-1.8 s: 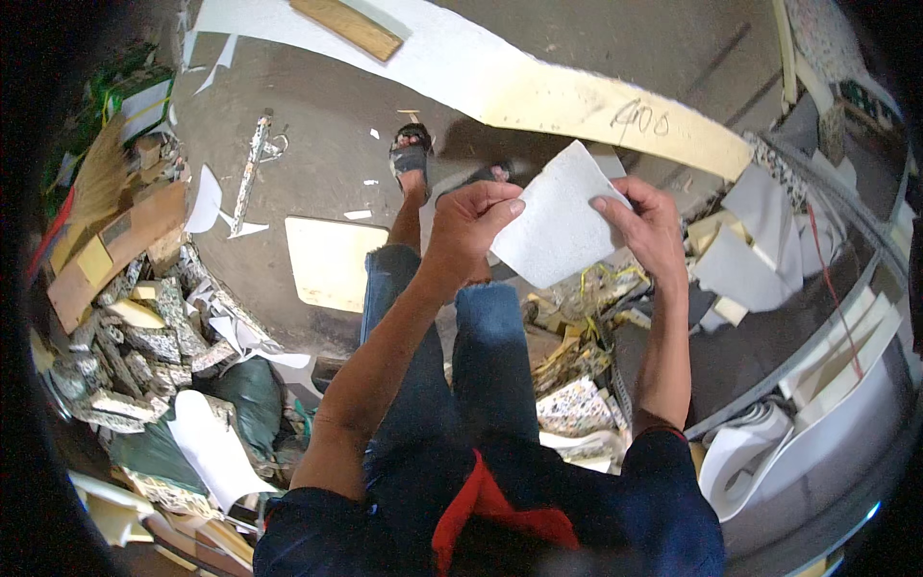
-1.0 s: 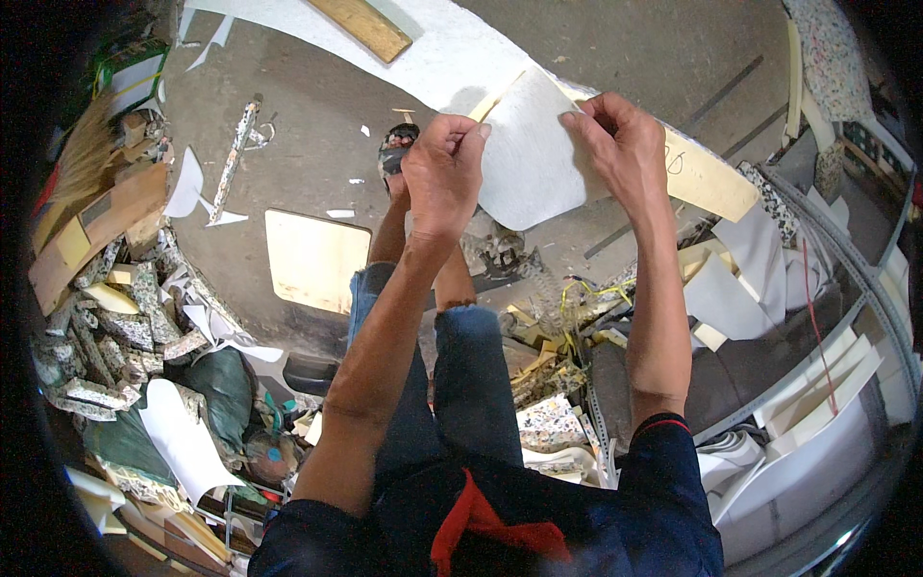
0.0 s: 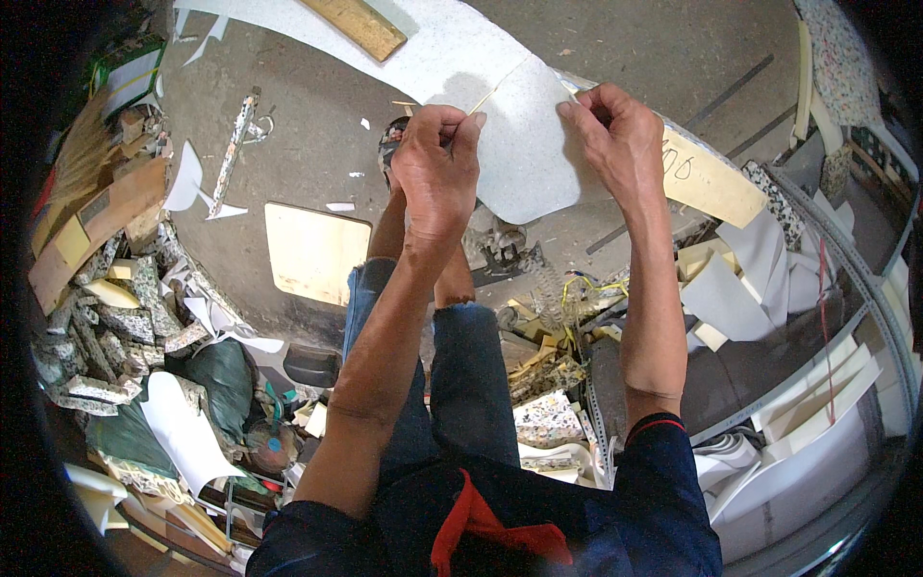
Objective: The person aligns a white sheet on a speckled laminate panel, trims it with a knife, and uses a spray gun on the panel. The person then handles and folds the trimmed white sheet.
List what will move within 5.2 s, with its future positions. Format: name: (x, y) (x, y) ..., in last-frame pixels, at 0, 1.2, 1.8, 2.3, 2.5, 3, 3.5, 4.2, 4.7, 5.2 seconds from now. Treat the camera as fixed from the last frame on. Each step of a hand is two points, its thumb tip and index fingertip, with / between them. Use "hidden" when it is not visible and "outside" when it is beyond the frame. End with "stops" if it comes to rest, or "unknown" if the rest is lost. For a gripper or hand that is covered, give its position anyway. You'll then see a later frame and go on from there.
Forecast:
white foam sheet: (528, 144) (539, 251) (605, 169) (611, 165) (611, 164) (617, 168) (625, 202) (600, 166) stops
left hand: (477, 120)/(462, 125) (466, 202)/(465, 193) (492, 153)/(487, 148) (469, 140)/(456, 143) (464, 140)/(450, 141) (450, 142)/(441, 141) (434, 141)/(425, 142) (441, 149)/(431, 150) (443, 148)/(431, 152) (445, 142)/(431, 146)
right hand: (570, 108)/(584, 115) (611, 283)/(613, 269) (727, 211)/(733, 219) (713, 188)/(727, 193) (709, 189)/(722, 192) (705, 179)/(721, 183) (721, 257)/(730, 256) (742, 213)/(740, 210) stops

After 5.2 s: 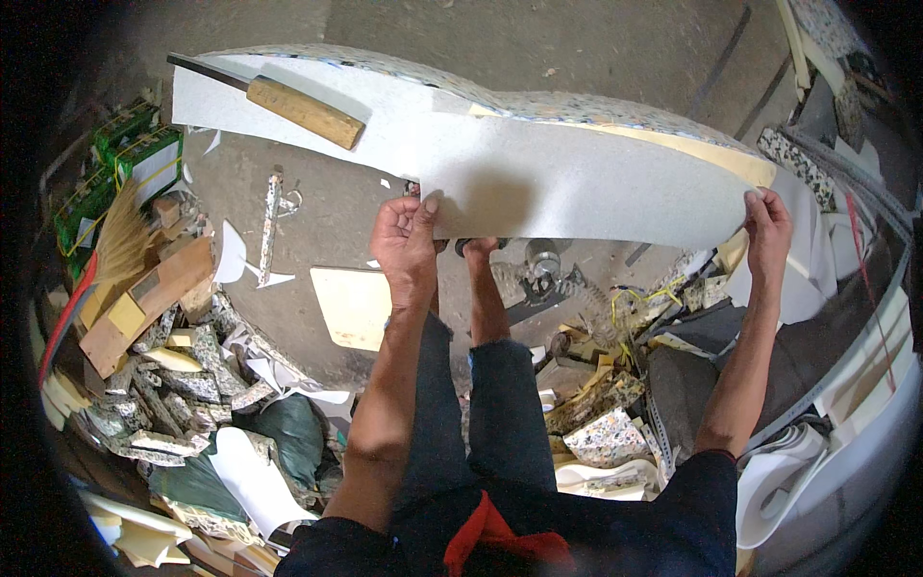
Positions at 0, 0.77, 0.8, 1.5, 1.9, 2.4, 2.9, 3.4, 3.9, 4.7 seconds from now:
white foam sheet: (584, 180) (585, 180) (585, 180) (598, 176) (589, 189) (586, 186) (587, 185) (564, 221) (508, 276) (498, 238)
left hand: (430, 202)/(421, 207) (431, 201)/(424, 204) (430, 200)/(424, 203) (424, 194)/(417, 197) (425, 208)/(417, 210) (426, 211)/(419, 210) (429, 219)/(421, 217) (420, 234)/(415, 237) (476, 275)/(472, 270) (476, 266)/(474, 249)
right hand: (751, 194)/(750, 193) (755, 198)/(754, 194) (755, 197)/(754, 193) (750, 186)/(750, 185) (750, 187)/(751, 186) (747, 183)/(748, 182) (749, 178)/(750, 177) (717, 267)/(720, 265) (525, 274)/(524, 240) (529, 228)/(534, 217)

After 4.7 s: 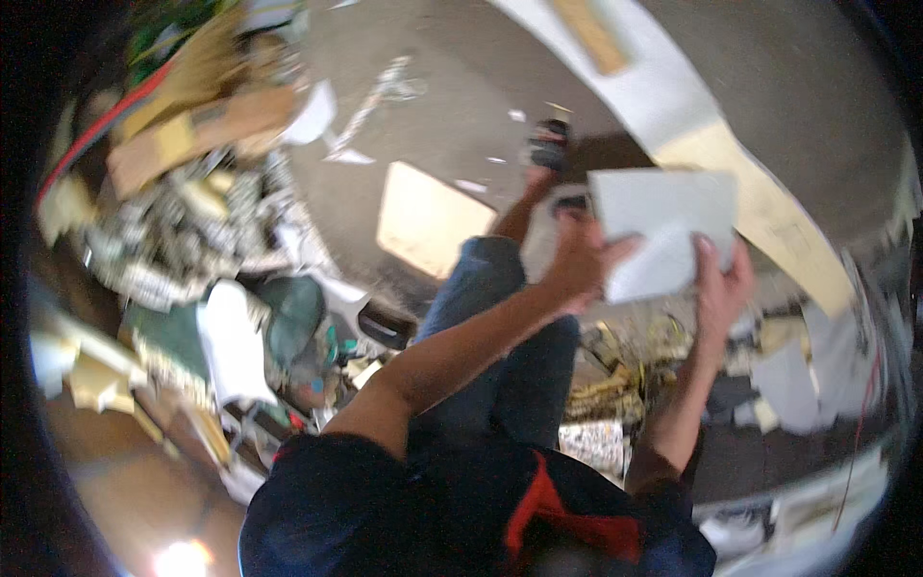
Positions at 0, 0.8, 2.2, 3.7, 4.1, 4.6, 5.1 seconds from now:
white foam sheet: (663, 228) (681, 196) (681, 193) (713, 209) (712, 215) (713, 215) (700, 205)
long knife with wooden handle: (588, 32) (588, 32) (588, 32) (588, 32) (588, 32) (588, 32) outside
left hand: (632, 242)/(626, 224) (671, 227)/(670, 198) (660, 186)/(651, 175) (624, 166)/(633, 176) (612, 155)/(623, 167) (623, 168)/(623, 169) (560, 151)/(554, 150)
right hand: (701, 237)/(703, 229) (733, 185)/(738, 187) (733, 177)/(740, 182) (615, 168)/(693, 133) (623, 141)/(700, 125) (633, 128)/(699, 122) (525, 18)/outside

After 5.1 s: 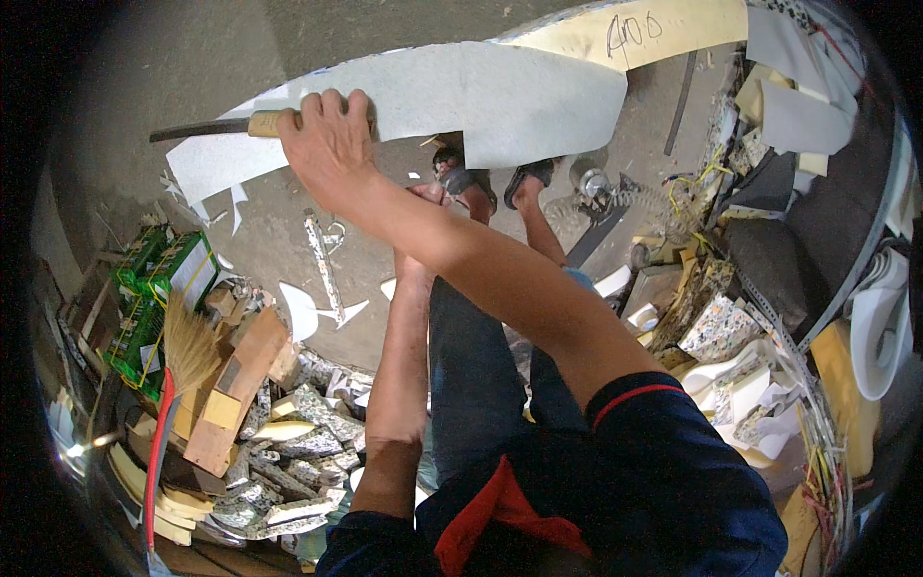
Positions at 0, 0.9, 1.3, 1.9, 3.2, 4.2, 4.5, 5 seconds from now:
white foam sheet: (542, 104) (542, 104) (542, 104) (542, 104) (542, 104) (615, 111) (703, 147) (610, 233)
long knife with wooden handle: (274, 124) (536, 191) (528, 197) (528, 193) (555, 285) (722, 198) (792, 235) (693, 237)
left hand: (429, 189)/(430, 190) (494, 130)/(482, 79) (495, 126)/(488, 74) (491, 118)/(491, 70) (480, 111)/(470, 57) (490, 116)/(471, 62) (500, 118)/(477, 61) (507, 108)/(474, 52)
right hand: (305, 154)/(298, 117) (532, 232)/(546, 217) (529, 231)/(545, 208) (526, 232)/(544, 209) (548, 313)/(557, 299) (671, 161)/(679, 174) (755, 207)/(768, 213) (647, 251)/(662, 248)

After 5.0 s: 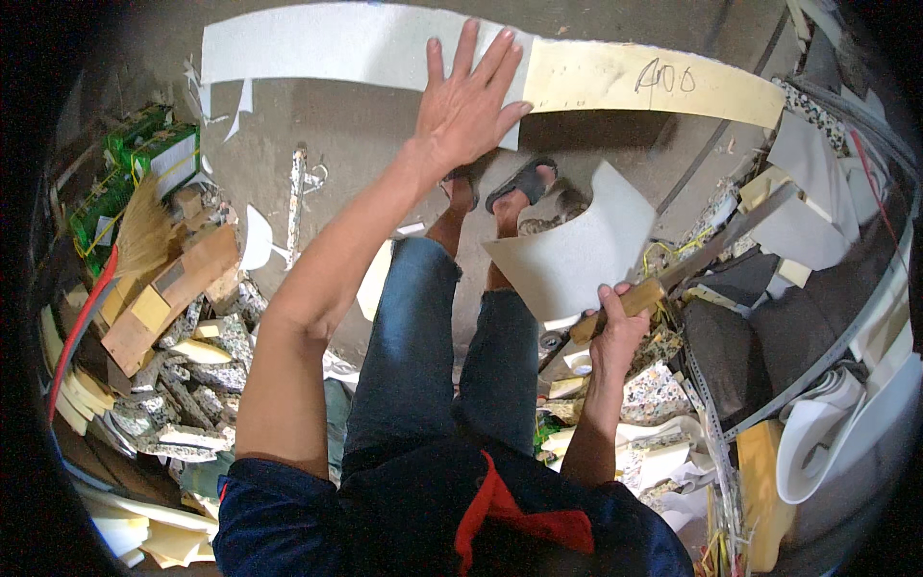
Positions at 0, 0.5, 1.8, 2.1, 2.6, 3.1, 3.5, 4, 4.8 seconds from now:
white foam sheet: (577, 252) (528, 225) (532, 183) (525, 183) (516, 191) (521, 262) (545, 289) (579, 274) (700, 193)
long knife with wooden handle: (656, 286) (614, 243) (638, 191) (625, 179) (556, 142) (371, 69) (414, 51) stops
left hand: (525, 104)/(517, 43) (442, 146)/(407, 108) (502, 146)/(509, 154) (502, 146)/(508, 154) (491, 174)/(491, 182) (502, 245)/(473, 206) (512, 291)/(528, 259) (501, 245)/(520, 213) (528, 169)/(534, 155)
right hand: (607, 285)/(622, 287) (560, 257)/(576, 254) (652, 215)/(656, 192) (641, 204)/(644, 181) (583, 168)/(580, 139) (385, 79)/(382, 50) (616, 147)/(593, 128) (616, 213)/(573, 202) (774, 210)/(772, 194)

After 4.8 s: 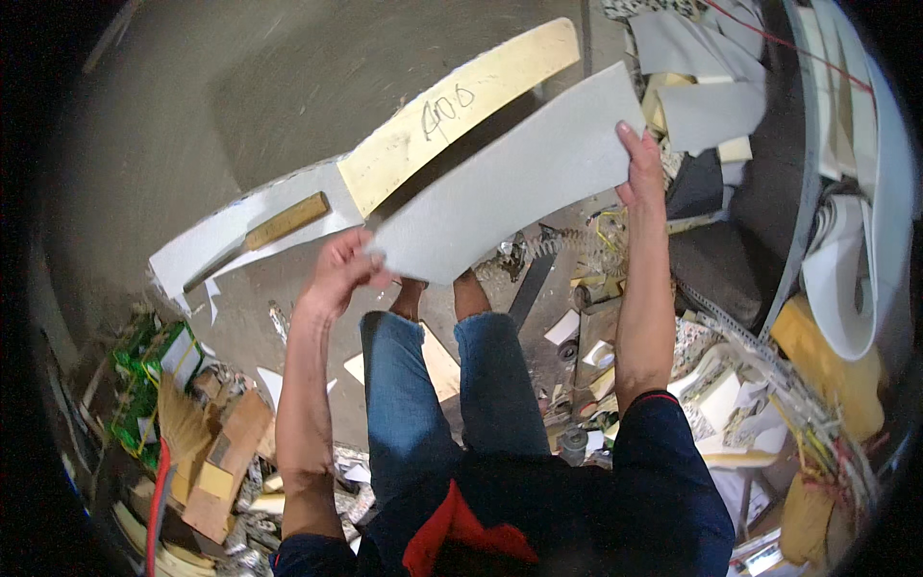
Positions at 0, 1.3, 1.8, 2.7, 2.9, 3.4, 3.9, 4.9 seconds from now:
white foam sheet: (512, 180) (632, 350) (647, 364) stops
long white foam strip: hidden hidden hidden (755, 390) (760, 424) (667, 438) (662, 429) (635, 391)
left hand: (381, 257)/(383, 243) (485, 303)/(478, 290) (514, 333)/(508, 322) (570, 374)/(571, 358) (576, 379)/(571, 364) (690, 396)/(678, 390) (659, 431)/(647, 416) (661, 433)/(632, 373)
right hand: (620, 127)/(615, 114) (590, 388)/(588, 386) (611, 413)/(610, 414) (745, 400)/(748, 404) (756, 425)/(752, 426) (604, 494)/(618, 486) (600, 467)/(608, 462) (593, 400)/(610, 377)

